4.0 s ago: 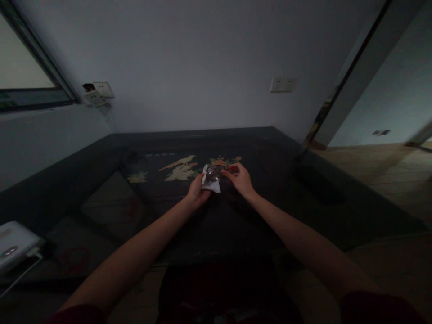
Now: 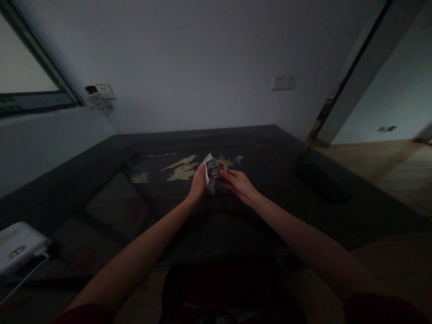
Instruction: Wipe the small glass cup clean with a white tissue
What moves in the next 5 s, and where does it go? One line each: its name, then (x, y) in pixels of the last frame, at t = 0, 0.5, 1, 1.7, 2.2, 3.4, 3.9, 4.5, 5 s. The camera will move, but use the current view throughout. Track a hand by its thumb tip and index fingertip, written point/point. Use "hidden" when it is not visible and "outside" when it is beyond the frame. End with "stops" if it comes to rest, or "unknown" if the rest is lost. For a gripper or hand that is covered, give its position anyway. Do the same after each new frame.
small clear glass cup: (217, 169) (219, 171) (216, 172) (216, 173) (219, 173) (223, 178) (215, 170) (221, 173) (214, 172)
white tissue: (208, 173) (214, 173) (208, 175) (208, 174) (215, 177) (219, 171) (210, 179) (217, 176) (209, 177)
left hand: (204, 163)/(213, 162) (211, 167)/(216, 160) (205, 163)/(214, 164) (204, 164)/(214, 165) (213, 169)/(220, 163) (223, 177)/(231, 169) (206, 164)/(216, 164) (217, 172)/(222, 163) (205, 164)/(215, 164)

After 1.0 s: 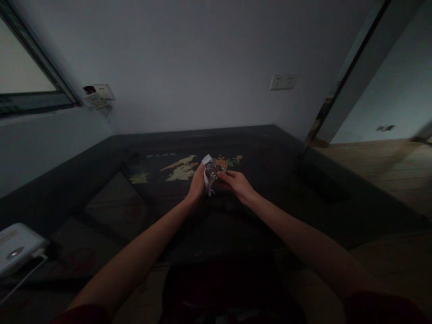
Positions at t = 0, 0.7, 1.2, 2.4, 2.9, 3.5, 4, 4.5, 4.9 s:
small clear glass cup: (215, 172) (215, 173) (218, 173) (222, 178) (214, 170) (220, 173) (213, 172) (216, 171) (219, 174)
white tissue: (207, 175) (207, 174) (214, 177) (218, 171) (209, 179) (216, 176) (208, 177) (210, 176) (215, 167)
left hand: (204, 163)/(213, 164) (203, 164)/(213, 165) (212, 169)/(219, 162) (222, 177)/(230, 169) (205, 164)/(215, 164) (216, 172)/(221, 163) (204, 164)/(214, 164) (205, 166)/(212, 165) (212, 172)/(219, 165)

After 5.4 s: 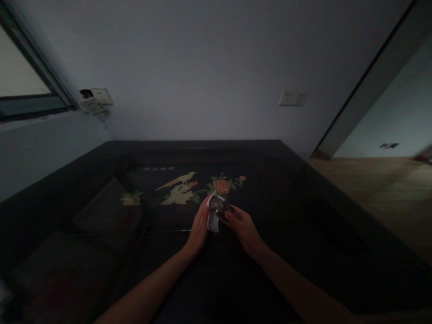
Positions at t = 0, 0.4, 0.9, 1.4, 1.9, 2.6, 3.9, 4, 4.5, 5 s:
left hand: (207, 205)/(212, 196) (212, 215)/(217, 197) (209, 200)/(215, 191) (206, 202)/(212, 194) (212, 205)/(214, 192) (209, 203)/(212, 192) (217, 214)/(222, 197) (214, 211)/(219, 195) (207, 203)/(214, 195) (209, 204)/(215, 195)

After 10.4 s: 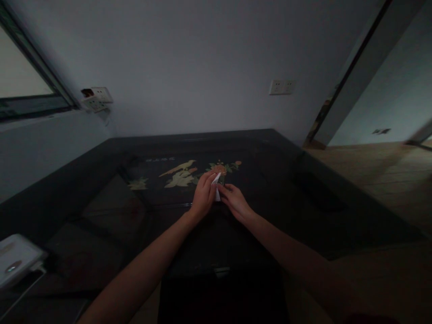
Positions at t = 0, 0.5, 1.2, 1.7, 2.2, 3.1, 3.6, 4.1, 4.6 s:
white tissue: (217, 185) (207, 184) (215, 185) (206, 186) (207, 184) (208, 188) (208, 185) (212, 187) (207, 183)
left hand: (217, 184)/(220, 175) (204, 174)/(213, 174) (217, 183)/(219, 175) (203, 174)/(214, 176) (204, 176)/(211, 173) (205, 176)/(214, 177) (205, 177)/(210, 170) (207, 177)/(212, 170) (204, 175)/(207, 168)
right hand: (218, 185)/(221, 186) (219, 183)/(222, 185) (217, 185)/(220, 186) (217, 185)/(220, 185) (218, 183)/(220, 184) (220, 182)/(222, 183) (220, 182)/(221, 181) (220, 182)/(221, 176) (228, 176)/(225, 174)

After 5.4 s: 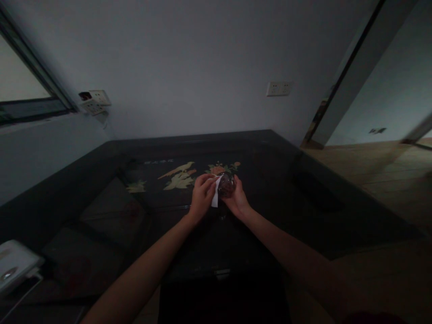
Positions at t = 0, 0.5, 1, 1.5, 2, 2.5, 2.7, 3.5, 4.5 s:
small clear glass cup: (226, 185) (233, 184) (234, 183) (235, 183) (235, 182) (235, 183) (233, 186) (235, 182) (231, 183)
white tissue: (216, 192) (224, 191) (230, 196) (229, 188) (226, 188) (227, 192) (224, 188) (224, 191) (220, 188)
left hand: (215, 184)/(219, 179) (222, 190)/(226, 180) (228, 199)/(235, 185) (227, 205)/(232, 180) (217, 197)/(228, 181) (222, 203)/(237, 186) (224, 200)/(235, 182) (223, 200)/(235, 187) (218, 195)/(226, 179)
right hand: (234, 175)/(224, 177) (240, 175)/(231, 174) (237, 177)/(227, 180) (236, 177)/(226, 177) (241, 174)/(234, 173) (240, 175)/(230, 176) (235, 178)/(227, 180) (243, 175)/(236, 176) (240, 176)/(232, 177)

